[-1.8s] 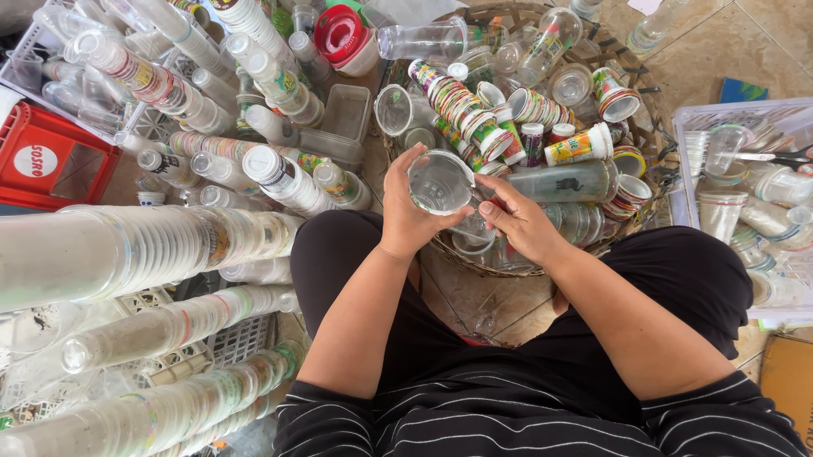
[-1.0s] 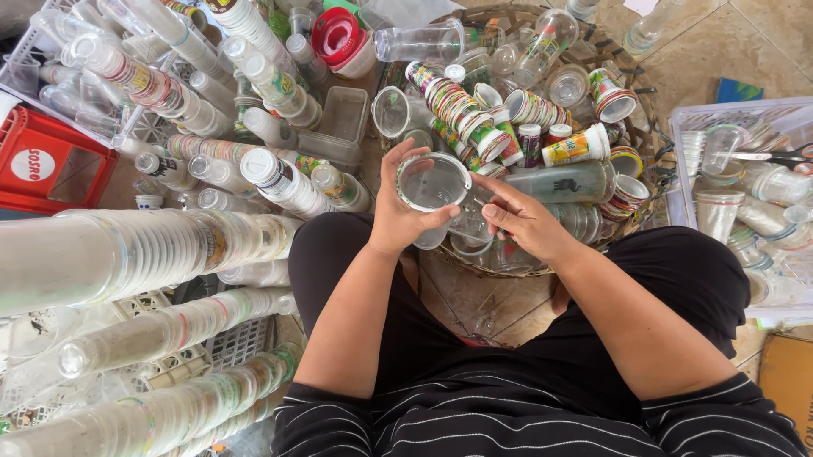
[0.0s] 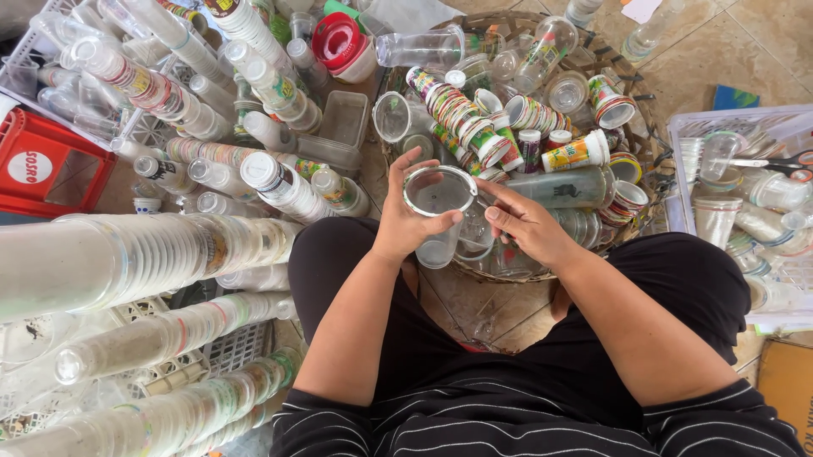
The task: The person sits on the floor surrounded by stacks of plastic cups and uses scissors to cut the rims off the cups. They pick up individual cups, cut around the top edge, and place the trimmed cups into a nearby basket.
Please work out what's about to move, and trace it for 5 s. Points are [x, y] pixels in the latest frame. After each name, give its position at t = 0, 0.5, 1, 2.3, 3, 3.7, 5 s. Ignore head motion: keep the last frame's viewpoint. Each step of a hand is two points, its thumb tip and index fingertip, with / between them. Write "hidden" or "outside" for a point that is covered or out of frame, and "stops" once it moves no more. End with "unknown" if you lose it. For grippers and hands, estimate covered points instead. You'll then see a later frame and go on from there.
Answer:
clear plastic cup: [438, 208] [440, 213] [437, 198] [439, 192] [441, 189] [443, 193] [435, 202]

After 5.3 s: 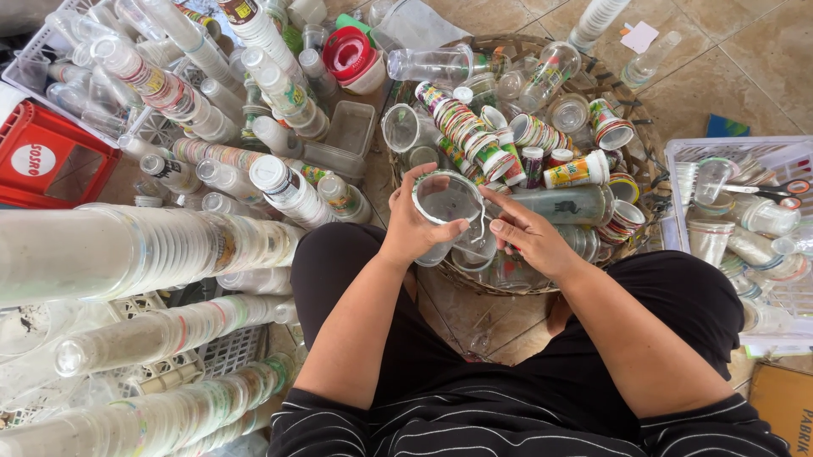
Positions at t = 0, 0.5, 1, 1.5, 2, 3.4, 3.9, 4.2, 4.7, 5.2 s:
left hand: [470, 226]/[435, 168] [467, 232]/[436, 172] [460, 228]/[437, 175] [461, 233]/[437, 174] [460, 236]/[438, 175] [458, 240]/[441, 175] [455, 240]/[442, 174] [452, 238]/[438, 176] [450, 212]/[437, 163] [471, 231]/[432, 160]

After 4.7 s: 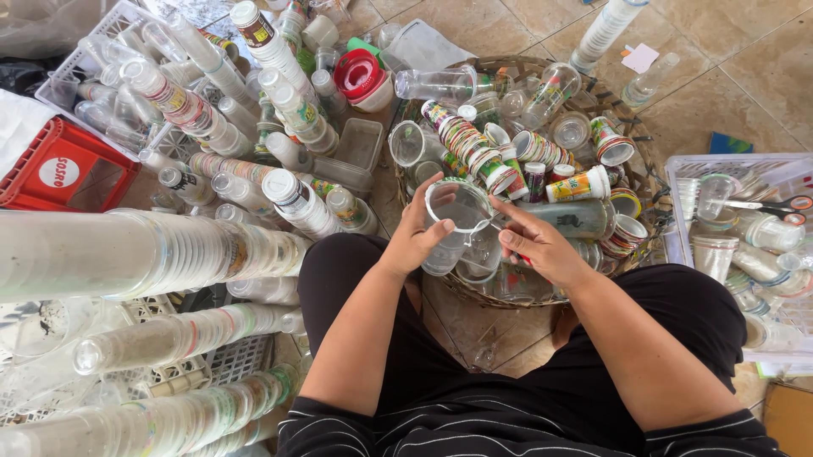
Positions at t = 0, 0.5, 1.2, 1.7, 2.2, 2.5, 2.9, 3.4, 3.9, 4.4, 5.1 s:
clear plastic cup: [452, 220] [452, 211] [450, 217] [451, 221] [450, 221] [447, 224] [448, 231] [449, 236] [445, 237] [447, 232] [449, 232]
left hand: [456, 222]/[443, 174] [476, 240]/[438, 171] [471, 239]/[439, 175] [470, 243]/[444, 179] [468, 242]/[441, 179] [469, 243]/[443, 181] [469, 243]/[444, 184] [467, 246]/[444, 186] [463, 242]/[440, 190] [465, 243]/[447, 190] [466, 241]/[450, 189]

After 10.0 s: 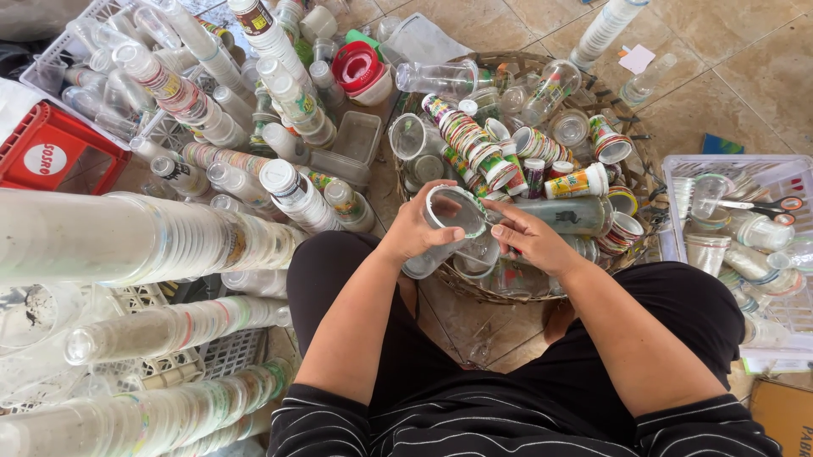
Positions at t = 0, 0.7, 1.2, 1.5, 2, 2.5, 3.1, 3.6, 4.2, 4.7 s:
clear plastic cup: [447, 223] [441, 223] [430, 215] [433, 213] [443, 205] [443, 208] [444, 199] [445, 202] stops
red utility knife: [511, 240] [520, 247] [540, 251] [587, 197] [508, 244] [508, 240] [515, 253] [509, 237] stops
left hand: [463, 238]/[453, 185] [455, 229]/[447, 179] [448, 214]/[431, 169] [452, 209]/[423, 170] [462, 223]/[430, 167] [454, 211]/[436, 169] [466, 230]/[432, 163] [465, 225]/[431, 165] [458, 224]/[432, 164] [458, 231]/[438, 170]
right hand: [496, 228]/[483, 202] [500, 228]/[485, 201] [519, 228]/[497, 198] [594, 126]/[566, 147] [487, 231]/[482, 190] stops

